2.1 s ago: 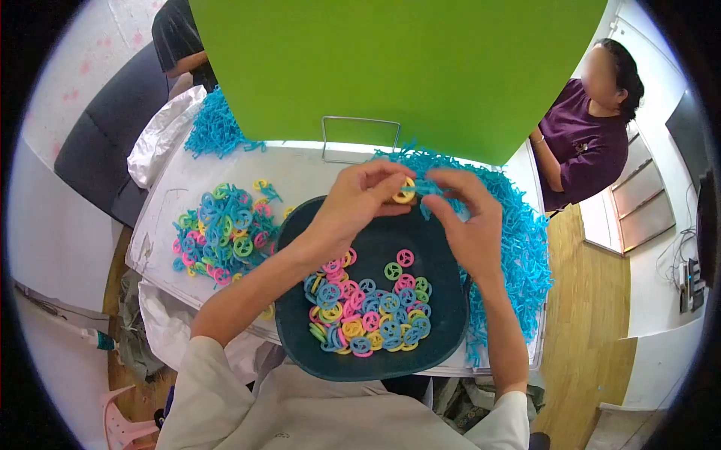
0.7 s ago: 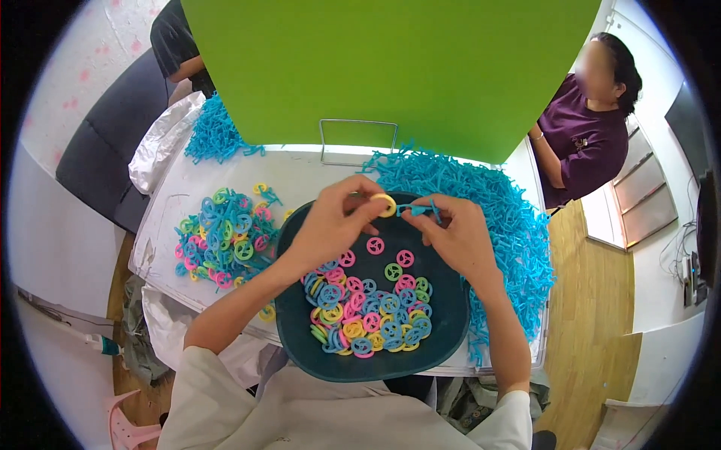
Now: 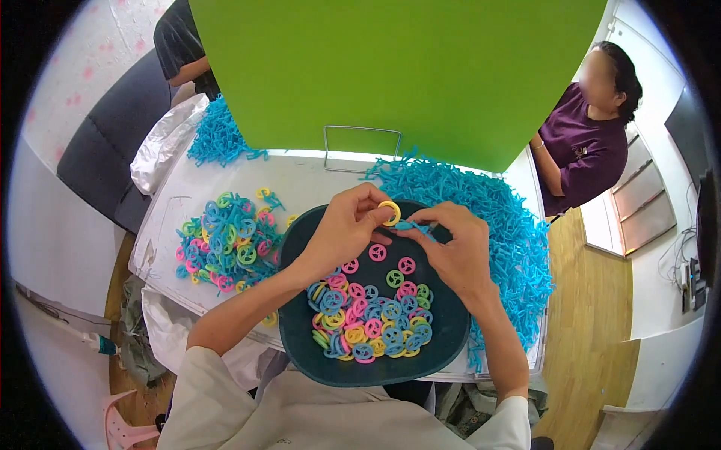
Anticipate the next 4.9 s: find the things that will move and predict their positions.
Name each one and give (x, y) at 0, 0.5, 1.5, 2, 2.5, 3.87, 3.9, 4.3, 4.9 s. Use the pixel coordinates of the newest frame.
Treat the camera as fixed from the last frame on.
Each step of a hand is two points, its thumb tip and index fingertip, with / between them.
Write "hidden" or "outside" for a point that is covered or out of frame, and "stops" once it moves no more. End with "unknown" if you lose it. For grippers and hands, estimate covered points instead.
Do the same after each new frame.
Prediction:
yellow plastic wheel: hidden (430, 234) (425, 241) (446, 230) (383, 223) hidden hidden hidden hidden
yellow plastic wheel: (389, 213) (398, 209) (399, 215) (401, 210) (331, 205) hidden hidden hidden hidden
blue plastic toy frame: (412, 227) (428, 211) (420, 215) (428, 213) (365, 205) hidden hidden hidden hidden
pink plastic wheel: (377, 252) (377, 252) (377, 252) (377, 252) (377, 252) (383, 258) (389, 250) (406, 199) (405, 203)
blue plastic toy frame: hidden hidden hidden hidden hidden (470, 189) (467, 190) (429, 199) (421, 213)
left hand: (392, 209)/(393, 210) (386, 208)/(405, 192) (380, 220)/(407, 195) (388, 211)/(405, 197) (329, 211)/(340, 191) (380, 260)/(391, 243) (387, 256)/(395, 239) (415, 199)/(415, 194) (408, 203)/(409, 196)
right hand: (410, 231)/(417, 219) (417, 215)/(425, 212) (415, 212)/(405, 215) (420, 216)/(430, 212) (432, 219)/(427, 206) (480, 191)/(470, 179) (477, 190)/(467, 177) (443, 206)/(430, 191) (422, 216)/(413, 197)

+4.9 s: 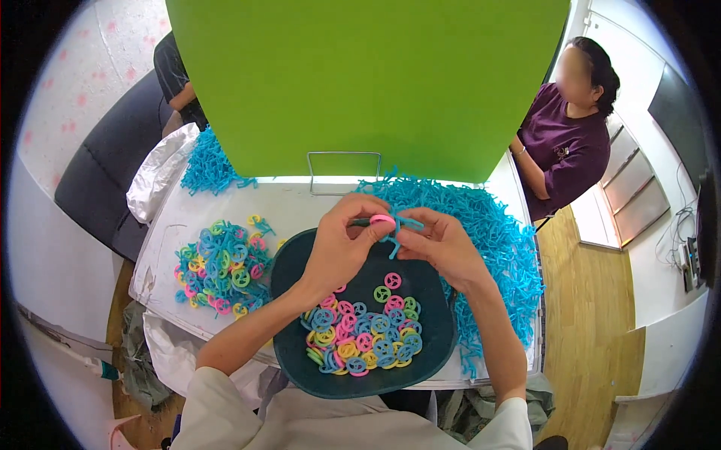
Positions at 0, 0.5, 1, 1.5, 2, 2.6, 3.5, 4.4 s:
pink plastic wheel: (382, 222) (389, 228) (378, 226) (377, 225) (375, 231) (392, 222) (384, 225) (430, 231)
blue plastic toy frame: (400, 229) (421, 217) (417, 237) (414, 232) (410, 232) (417, 224) (408, 216) (417, 215)
pink plastic wheel: (392, 280) (392, 280) (392, 280) (392, 280) (392, 280) (392, 280) (392, 280) (383, 215)
left hand: (386, 222)/(386, 214) (394, 230)/(390, 219) (383, 226)/(381, 219) (382, 224)/(377, 221) (380, 228)/(376, 227) (385, 223)/(394, 207) (382, 216)/(388, 210) (384, 209)/(384, 209)
right hand: (400, 233)/(392, 215) (408, 218)/(411, 202) (396, 240)/(402, 226) (395, 237)/(400, 229) (391, 238)/(398, 232) (406, 220)/(403, 220) (403, 226)/(401, 209) (408, 219)/(405, 208)

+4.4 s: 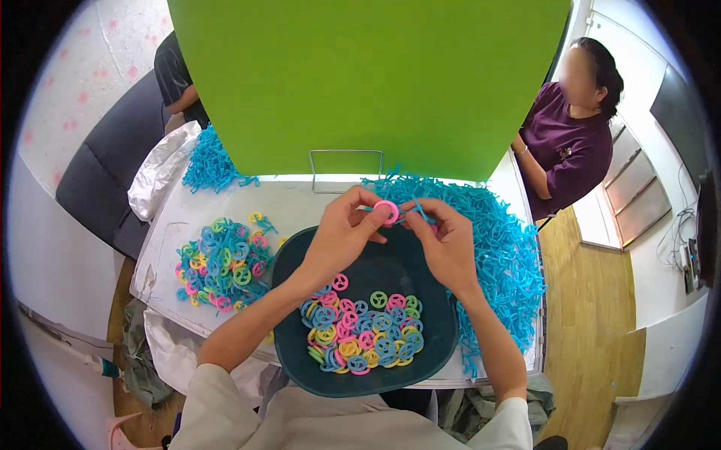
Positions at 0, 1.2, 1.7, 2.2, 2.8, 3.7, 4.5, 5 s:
pink plastic wheel: (433, 228) (401, 251) (399, 260) (357, 233) hidden hidden hidden hidden
blue plastic toy frame: (419, 213) (402, 230) (403, 234) (340, 226) hidden hidden hidden hidden
pink plastic wheel: (385, 213) (383, 223) (386, 225) (319, 216) hidden hidden hidden hidden
pink plastic wheel: (339, 281) (339, 281) (339, 281) (339, 281) (339, 281) hidden (393, 212) (393, 212)
blue plastic toy frame: hidden hidden hidden hidden hidden hidden (447, 207) (428, 223)
left hand: (386, 207)/(386, 207) (379, 215)/(387, 208) (381, 219)/(388, 211) (316, 202)/(327, 200) (242, 316)/(247, 309) (340, 285)/(347, 276) (397, 210)/(394, 208) (392, 205)/(396, 209)
right hand: (410, 216)/(408, 205) (398, 227)/(397, 219) (396, 227)/(396, 225) (415, 213)/(409, 191) (451, 259)/(446, 249) (432, 245)/(427, 240) (444, 202)/(448, 196) (417, 228)/(419, 215)

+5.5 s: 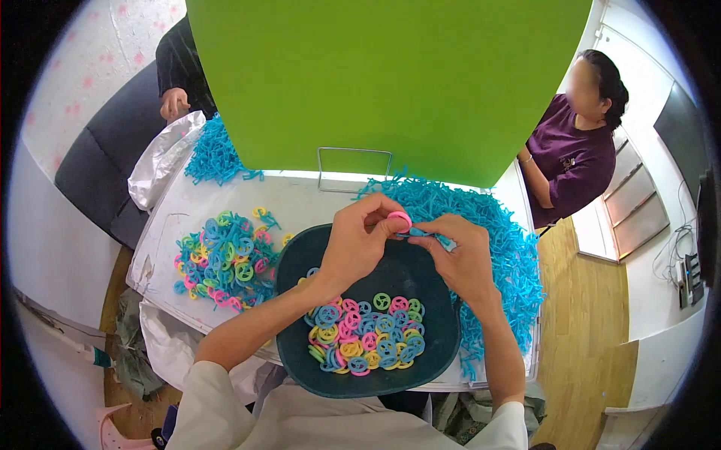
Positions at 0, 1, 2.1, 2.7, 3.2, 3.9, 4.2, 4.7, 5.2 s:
pink plastic wheel: (399, 222) (405, 229) hidden (448, 238) (453, 233) (423, 253) (423, 253) (422, 260) (421, 269)
blue plastic toy frame: (431, 237) (427, 235) (410, 236) (424, 223) (433, 216) (424, 231) (422, 225) (426, 227) (427, 237)
left hand: (403, 221)/(403, 218) (391, 226)/(410, 210) (415, 234)/(426, 242) (401, 307)/(405, 299) (398, 224)/(393, 220) (392, 224)/(388, 223) stops
right hand: (420, 240)/(420, 226) (416, 237)/(411, 234) (423, 234)/(421, 207) (420, 224)/(419, 214) (423, 223)/(427, 209) (409, 231)/(409, 224) (411, 228)/(412, 221) (414, 231)/(421, 217) (419, 230)/(420, 228)

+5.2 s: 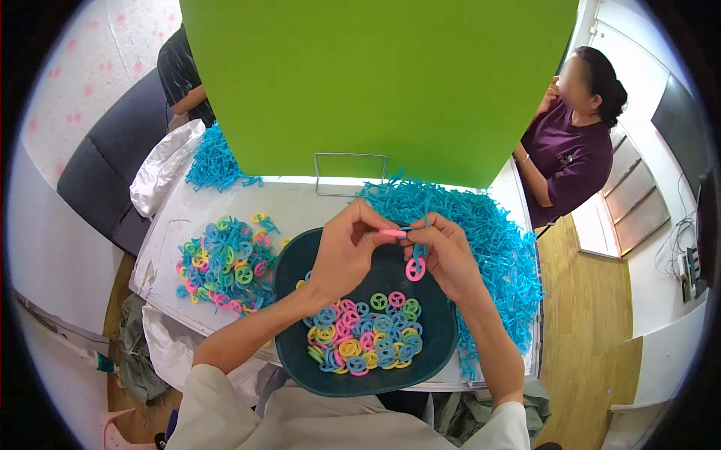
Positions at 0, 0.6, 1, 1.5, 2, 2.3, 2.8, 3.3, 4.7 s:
pink plastic wheel: (416, 269) (439, 256) (418, 270) (465, 247) (473, 246) (450, 242) (435, 245) (420, 247) (382, 245)
blue plastic toy frame: (421, 237) (442, 227) (415, 241) (461, 215) (461, 205) (443, 205) (428, 220) (426, 223) (394, 228)
pink plastic wheel: (393, 233) (220, 211) (143, 264) (144, 271) stops
pink plastic wheel: (397, 299) (397, 299) (397, 299) (397, 299) (397, 293) (397, 290) (393, 217) (394, 216) (373, 216)
left hand: (386, 229)/(385, 226) (217, 211)/(208, 187) (140, 260)/(135, 259) (253, 206)/(264, 189) (387, 304)/(402, 293) (391, 291)/(402, 282) (400, 215)/(391, 210) (395, 218)/(394, 210) (366, 204)/(370, 202)
right hand: (413, 231)/(414, 229) (439, 218)/(438, 212) (412, 247)/(410, 234) (450, 211)/(447, 202) (453, 210)/(448, 192) (430, 216)/(428, 201) (416, 228)/(419, 215) (411, 225)/(412, 206) (395, 233)/(399, 212)

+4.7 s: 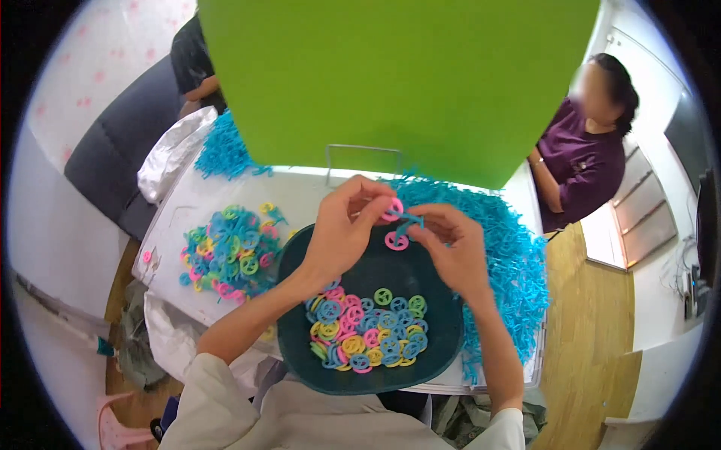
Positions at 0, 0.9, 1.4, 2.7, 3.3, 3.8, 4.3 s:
green plastic wheel: (383, 296) (383, 296) hidden (411, 210) (410, 218) (418, 223) (415, 213)
blue plastic toy frame: hidden hidden hidden (444, 217) (429, 241) (435, 241) (427, 232)
left hand: (383, 197)/(387, 194) (202, 288)/(196, 278) (381, 309)/(395, 293) (410, 208)/(410, 203) (400, 215)/(399, 212) (404, 221)/(405, 217) (410, 212)/(412, 202)
right hand: (410, 228)/(416, 207) (466, 231)/(460, 218) (456, 250)/(452, 245) (431, 222)/(432, 204) (427, 220)/(420, 215) (430, 218)/(418, 222) (419, 240)/(426, 211)

